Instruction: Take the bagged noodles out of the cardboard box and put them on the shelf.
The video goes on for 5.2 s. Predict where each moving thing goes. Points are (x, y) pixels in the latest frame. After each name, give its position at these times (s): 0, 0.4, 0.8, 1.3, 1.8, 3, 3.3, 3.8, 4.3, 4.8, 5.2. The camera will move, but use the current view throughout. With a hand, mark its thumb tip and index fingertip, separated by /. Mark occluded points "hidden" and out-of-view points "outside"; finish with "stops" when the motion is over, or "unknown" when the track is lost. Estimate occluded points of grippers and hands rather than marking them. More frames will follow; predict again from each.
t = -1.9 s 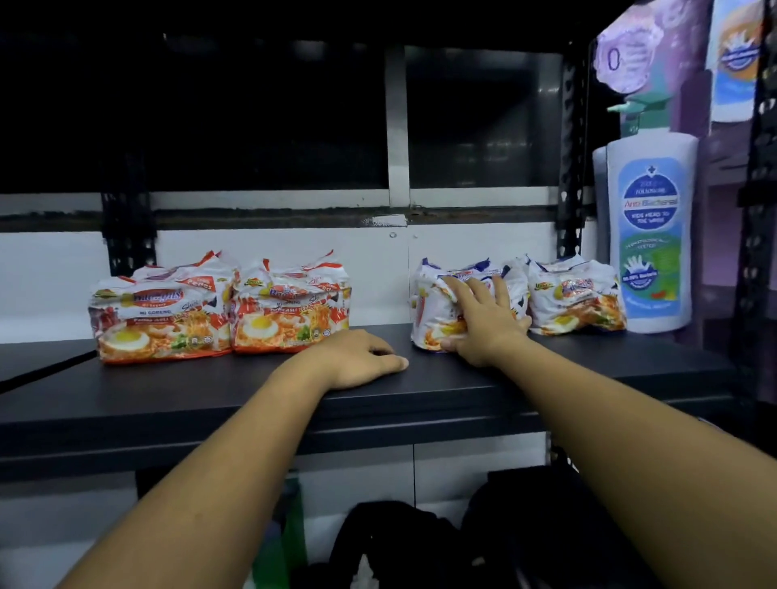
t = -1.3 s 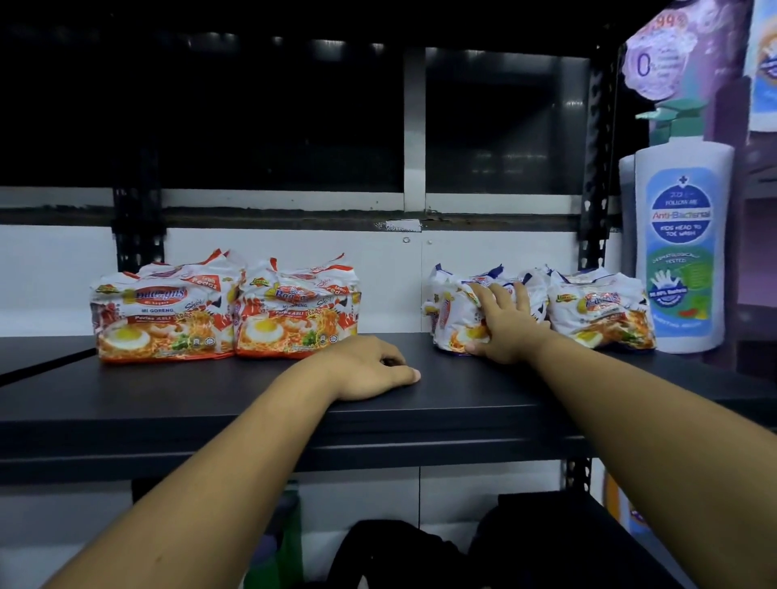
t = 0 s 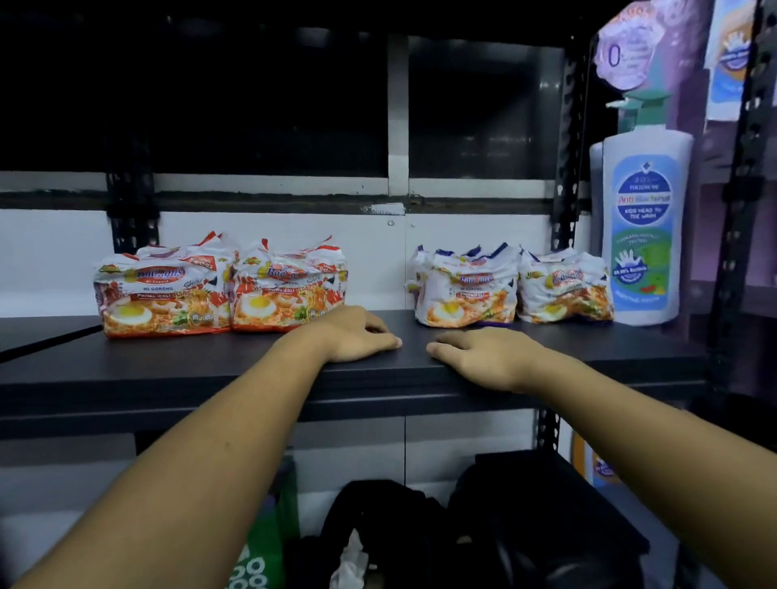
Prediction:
left hand: (402, 339)/(394, 341) (407, 351)/(408, 353) (413, 559)/(415, 499) outside outside outside outside outside outside outside outside
right hand: (430, 343)/(433, 344) (445, 397)/(443, 351) outside/(443, 520) outside outside outside outside outside outside outside outside

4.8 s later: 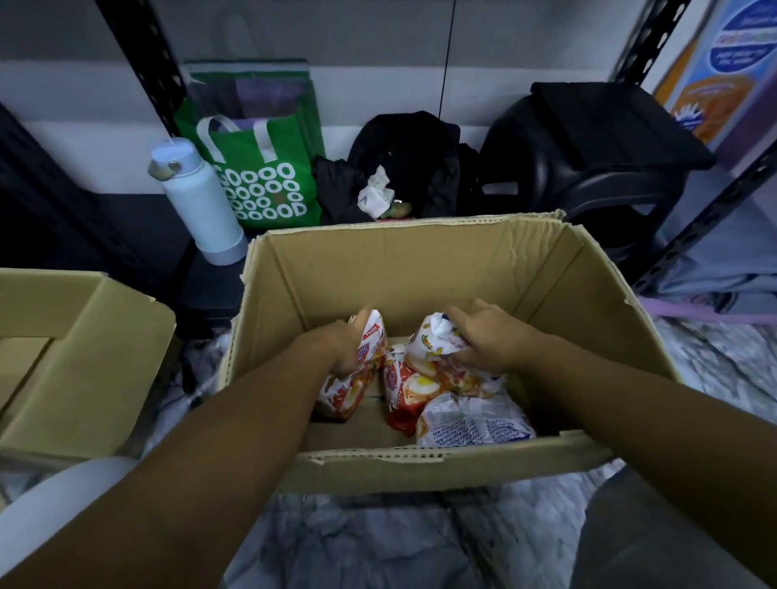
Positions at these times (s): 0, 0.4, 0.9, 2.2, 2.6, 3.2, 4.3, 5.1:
white and red noodle pack: (353, 366) (358, 367) (362, 367) (218, 2) outside outside outside outside
white and blue noodle pack: (452, 355) (437, 316) (440, 313) hidden hidden hidden hidden outside
left hand: (345, 370)/(363, 299) (378, 393)/(376, 314) (371, 386)/(380, 315) outside unknown
right hand: (445, 358)/(444, 313) (461, 382)/(420, 317) (445, 369)/(418, 317) outside unknown

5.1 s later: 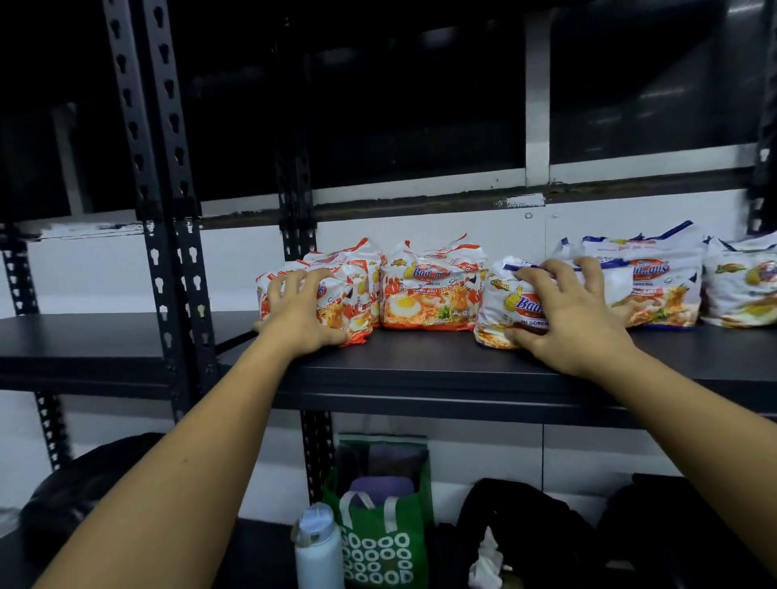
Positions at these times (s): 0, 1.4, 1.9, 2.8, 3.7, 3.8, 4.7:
white and blue noodle pack: (552, 304) (569, 304) (706, 303) outside outside outside outside
left hand: (348, 334)/(326, 271) (510, 348)/(493, 341) (616, 354)/(593, 354) (697, 345)/(649, 338) (703, 346)/(652, 339) (705, 348)/(652, 342) (686, 347)/(671, 370)
right hand: (506, 328)/(521, 267) (530, 328)/(536, 268) (671, 330)/(666, 270) outside (766, 331)/outside (765, 330)/outside (724, 356)/(694, 348)

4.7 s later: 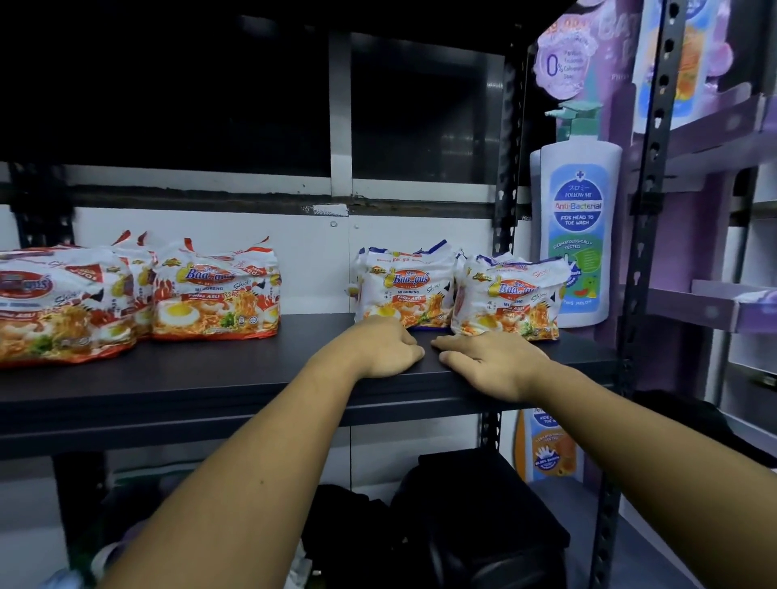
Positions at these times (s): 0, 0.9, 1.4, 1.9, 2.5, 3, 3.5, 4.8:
left hand: (421, 347)/(415, 366) (352, 539)/(362, 493) outside outside outside outside outside outside
right hand: (442, 352)/(432, 347) (404, 545)/(382, 475) outside outside outside outside outside outside

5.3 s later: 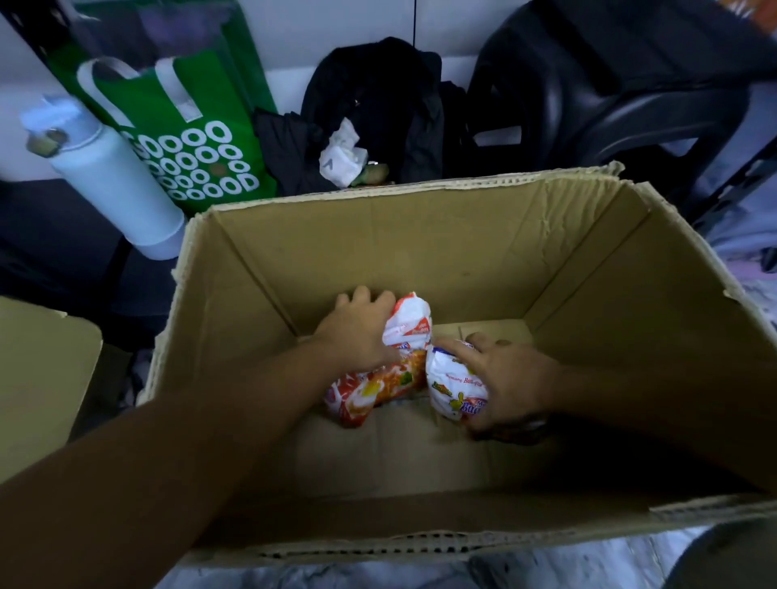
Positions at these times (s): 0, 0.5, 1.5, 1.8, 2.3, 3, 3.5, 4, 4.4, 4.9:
white and red noodle pack: (380, 359) (389, 366) (327, 279) hidden hidden hidden hidden hidden hidden hidden
left hand: (399, 358)/(386, 313) (413, 388)/(416, 310) (343, 324)/(400, 161) unknown
right hand: (466, 428)/(437, 339) (468, 415)/(440, 347) (612, 313)/(561, 199) unknown

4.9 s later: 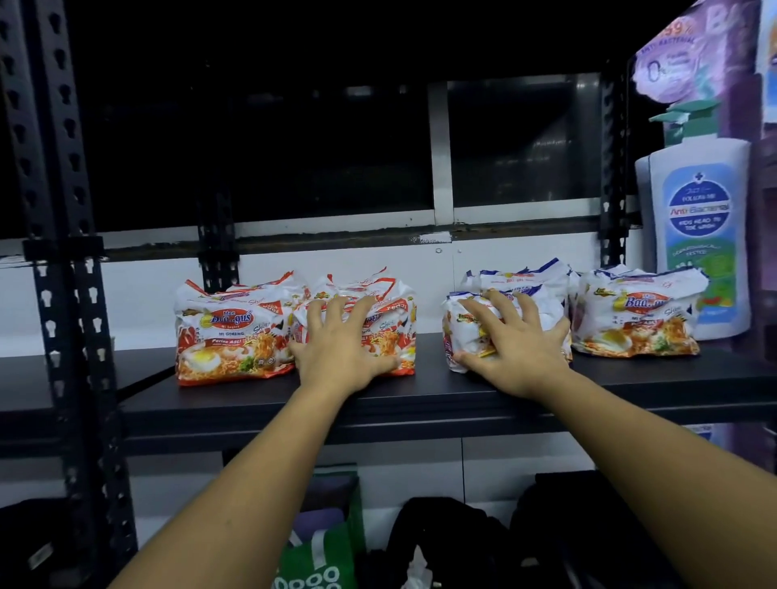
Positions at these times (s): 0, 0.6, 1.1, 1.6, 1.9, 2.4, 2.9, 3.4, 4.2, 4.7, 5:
white and blue noodle pack: (636, 313) (636, 313) (636, 313) (636, 313) (636, 313) (636, 313) (636, 313) (636, 313) (636, 313) (636, 313) (652, 314)
white and blue noodle pack: (507, 332) (507, 331) (506, 331) (504, 329) (504, 329) (505, 328) (506, 327) (529, 324) (530, 320) (540, 320) (543, 319)
left hand: (400, 357)/(368, 294) (389, 352)/(358, 291) (393, 317)/(364, 279) (424, 301)/(410, 267) (415, 306)/(396, 262) (416, 297)/(389, 263) (459, 373)/(448, 371) (464, 374)/(456, 374) (460, 372)/(453, 370) (473, 365)/(447, 347) (557, 341)/(477, 283)
right hand: (455, 348)/(467, 297) (456, 348)/(468, 299) (456, 348)/(468, 298) (458, 347)/(469, 298) (460, 346)/(470, 296) (458, 345)/(469, 295) (461, 344)/(471, 297) (487, 339)/(497, 296) (502, 338)/(517, 277) (608, 359)/(606, 334) (623, 353)/(661, 281)

